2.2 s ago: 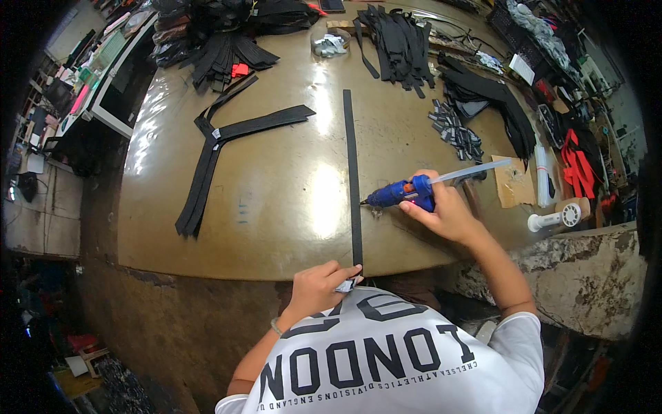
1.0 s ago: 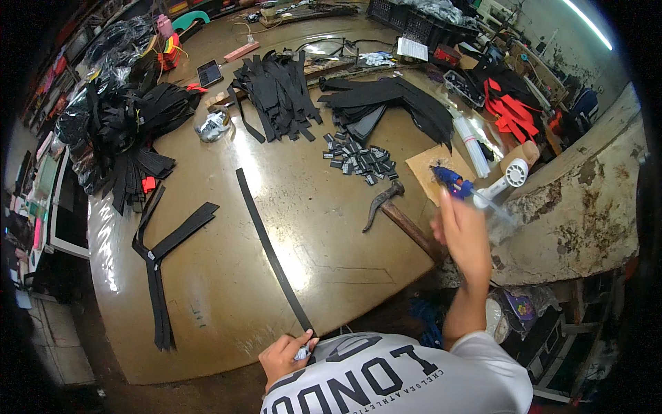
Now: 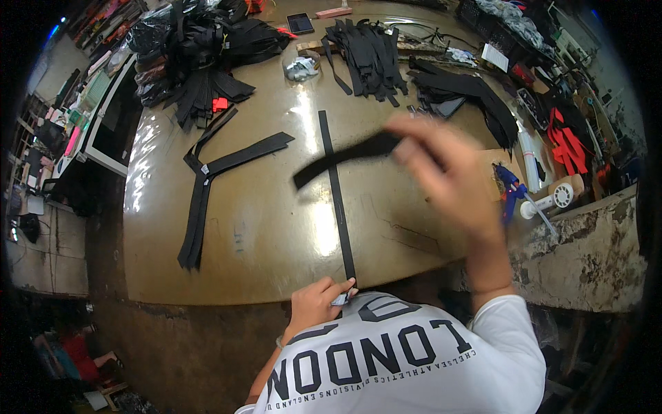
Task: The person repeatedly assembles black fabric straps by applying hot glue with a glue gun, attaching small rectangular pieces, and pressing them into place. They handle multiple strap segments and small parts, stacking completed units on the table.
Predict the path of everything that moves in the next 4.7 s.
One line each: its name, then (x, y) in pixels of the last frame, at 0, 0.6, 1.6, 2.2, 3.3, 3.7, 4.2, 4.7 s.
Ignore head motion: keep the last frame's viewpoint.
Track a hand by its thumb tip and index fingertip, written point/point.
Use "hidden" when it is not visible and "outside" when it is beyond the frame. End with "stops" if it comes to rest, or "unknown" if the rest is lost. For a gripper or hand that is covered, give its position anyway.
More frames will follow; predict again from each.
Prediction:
blue hot glue gun: (510, 184) (510, 184) (489, 158) (373, 192) (512, 178) stops
narrow black strap: (337, 199) (336, 194) (342, 199) (342, 199) (342, 199) (342, 199) (342, 199) (348, 209)
V-shaped black strap: (388, 141) (342, 212) (346, 216) (347, 216) (344, 215) (346, 216) (353, 226) (350, 227)
small black rectangular tag: hidden hidden hidden hidden hidden (420, 124) (368, 232) (356, 225)
bunch of white labels: (340, 299) (342, 299) (331, 233) (334, 231) (328, 234) (328, 235) (335, 244) (342, 292)
left hand: (350, 296)/(353, 281) (354, 295)/(352, 283) (335, 233)/(335, 218) (337, 232)/(337, 218) (334, 231)/(332, 218) (335, 232)/(335, 217) (340, 244)/(340, 230) (350, 298)/(353, 278)
right hand: (412, 155)/(401, 132) (347, 217)/(345, 204) (484, 163)/(488, 164) (372, 202)/(390, 183) (474, 172)/(478, 177) (417, 129)/(419, 123) (366, 238)/(369, 233) (356, 229)/(358, 224)

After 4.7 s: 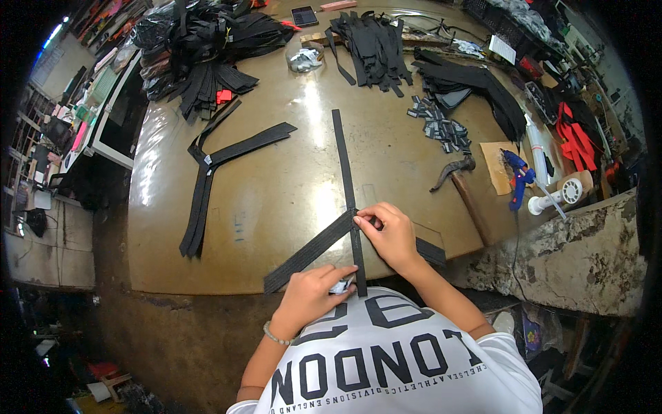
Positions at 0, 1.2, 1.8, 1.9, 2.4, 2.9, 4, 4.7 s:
wooden-handled claw hammer: (464, 193) (464, 193) (464, 193) (464, 193) (464, 193) (467, 191) (478, 178) (483, 185)
narrow black strap: (350, 199) (348, 186) (345, 167) (345, 168) (345, 167) (345, 167) (347, 157) (365, 185)
V-shaped black strap: (353, 218) (353, 217) (358, 218) (357, 218) (355, 217) (356, 218) (362, 197) (365, 231)
bunch of white labels: (342, 285) (334, 224) (342, 231) (342, 231) (343, 232) (337, 228) stops
left hand: (351, 290)/(354, 270) (353, 227)/(335, 218) (352, 230)/(352, 213) (352, 229)/(352, 212) (352, 229)/(352, 210) (348, 224)/(341, 202) (352, 226)/(344, 216) (355, 228)/(347, 228)
right hand: (358, 220)/(361, 216) (356, 220)/(352, 200) (352, 189)/(358, 189) (363, 212)/(355, 206) (380, 235)/(366, 223) (463, 198)/(478, 190) (474, 186)/(479, 171) (364, 223)/(367, 222)

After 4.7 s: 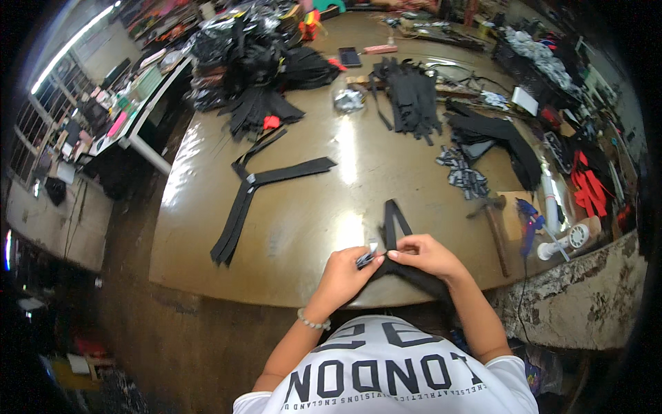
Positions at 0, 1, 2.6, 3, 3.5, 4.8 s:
blue hot glue gun: (531, 217) (531, 217) (427, 225) (423, 246) (540, 217) (537, 224)
narrow black strap: (392, 223) (380, 235) (389, 260) stops
V-shaped black strap: (387, 263) (379, 255) (390, 244) stops
bunch of white labels: (366, 257) (364, 253) (374, 263) (374, 264) (340, 248) (368, 266)
left hand: (379, 259)/(371, 259) (368, 255)/(368, 244) (367, 269)/(376, 249) (368, 268)/(376, 249) (358, 245)/(357, 226) (385, 260)/(391, 263)
right hand: (387, 256)/(389, 256) (384, 259)/(378, 251) (423, 235)/(434, 210) (420, 256)/(433, 234) (533, 218)/(536, 228) (403, 260)/(399, 251)

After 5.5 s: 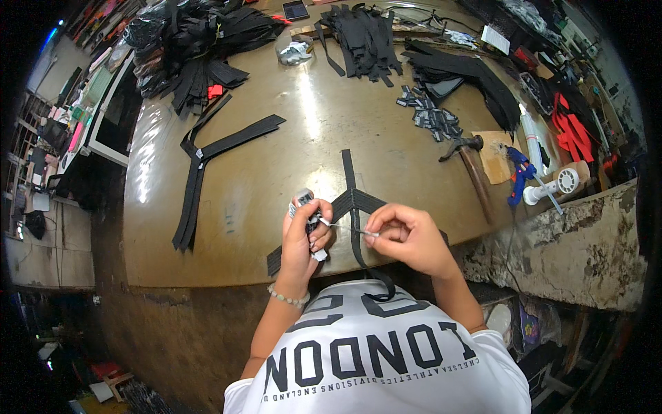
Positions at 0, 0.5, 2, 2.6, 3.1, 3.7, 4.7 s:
narrow black strap: (355, 217) (355, 217) (355, 217) (355, 217) (355, 217) (360, 195) (348, 161)
bunch of white labels: (308, 214) (299, 226) (320, 235) (337, 208) (342, 207) (344, 208) (337, 209)
single printed label: (350, 229) (328, 242) (355, 232) (350, 201) (352, 199) hidden (348, 202)
left hand: (313, 199)/(315, 193) (282, 190)/(297, 212) (353, 232)/(347, 231) (344, 210)/(332, 210) (345, 211)/(339, 201) (347, 213)/(342, 201) (345, 205)/(339, 190)
right hand: (368, 239)/(366, 228) (362, 260)/(351, 252) (365, 232)/(360, 229) (356, 201)/(363, 202) (372, 214)/(387, 208) (362, 187)/(357, 182) (370, 215)/(356, 198)

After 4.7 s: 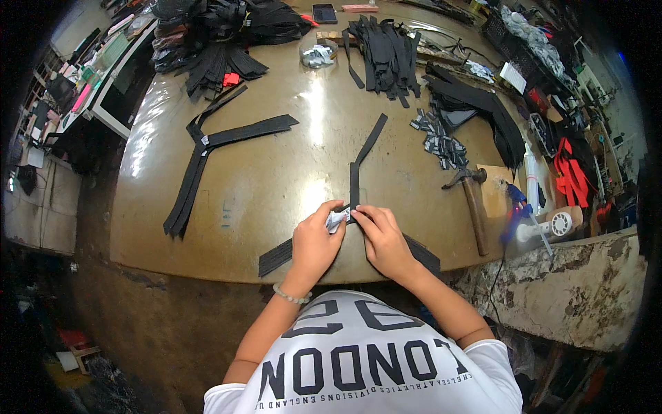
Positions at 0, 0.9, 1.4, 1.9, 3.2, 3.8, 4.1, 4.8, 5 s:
wooden-handled claw hammer: (474, 204) (412, 228) (418, 230) (460, 208) (457, 200) stops
narrow black strap: (355, 174) (359, 173) (362, 169) (214, 103) (189, 123) stops
V-shaped black strap: (355, 214) (357, 215) (359, 212) (208, 133) (197, 146) stops
bunch of white labels: (336, 219) (331, 229) (335, 214) (173, 143) (324, 232) (333, 277) (322, 287) (314, 270) (318, 279)
single printed label: (349, 214) (347, 214) (350, 212) (201, 133) (186, 156) stops
narrow black strap: hidden hidden hidden hidden (344, 166) (342, 187) (336, 185) stops
left hand: (345, 217)/(341, 202) (334, 230)/(331, 214) (340, 220)/(333, 213) (193, 139)/(192, 148) (347, 240)/(345, 213) (348, 277)/(342, 283) (333, 288)/(319, 287) (327, 272)/(332, 255) (332, 283)/(331, 269)
right hand: (367, 230)/(357, 212) (410, 223)/(414, 221) (415, 223)/(420, 229) (458, 203)/(469, 209) (351, 238)/(340, 224) (335, 116)/(338, 114) (328, 112)/(336, 102) (514, 211)/(523, 225) (513, 198)/(523, 203)

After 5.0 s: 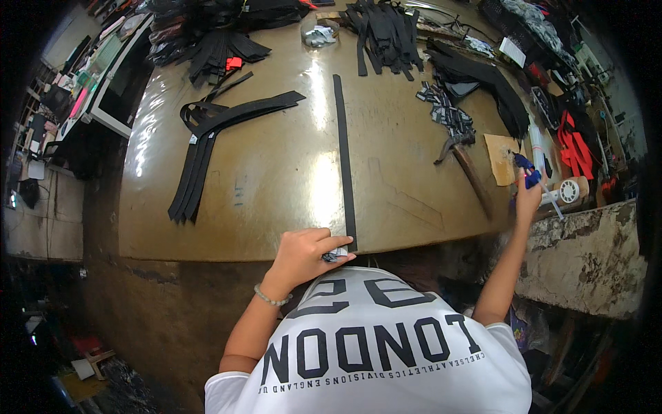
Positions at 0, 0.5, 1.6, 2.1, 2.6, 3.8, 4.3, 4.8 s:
blue hot glue gun: (529, 170) (392, 170) (522, 171) (522, 171) (522, 171) (522, 171) (523, 171) (388, 151)
bunch of white labels: (335, 253) (339, 261) (330, 262) (331, 263) (337, 261) (339, 255) (332, 193) (333, 190)
V-shaped black strap: hidden hidden hidden (495, 81) (499, 32) (348, 176) stops
left hand: (350, 256)/(348, 242) (352, 259)/(347, 247) (345, 263)/(340, 249) (346, 263)/(342, 250) (351, 260)/(345, 246) (348, 254)/(347, 240) (336, 194)/(336, 178) (337, 191)/(334, 176)
right hand: (521, 167)/(531, 173) (394, 180)/(401, 159) (515, 182)/(517, 200) (494, 90)/(500, 90) (500, 43)/(498, 33) (346, 179)/(348, 170) (521, 175)/(535, 186) (384, 161)/(400, 138)

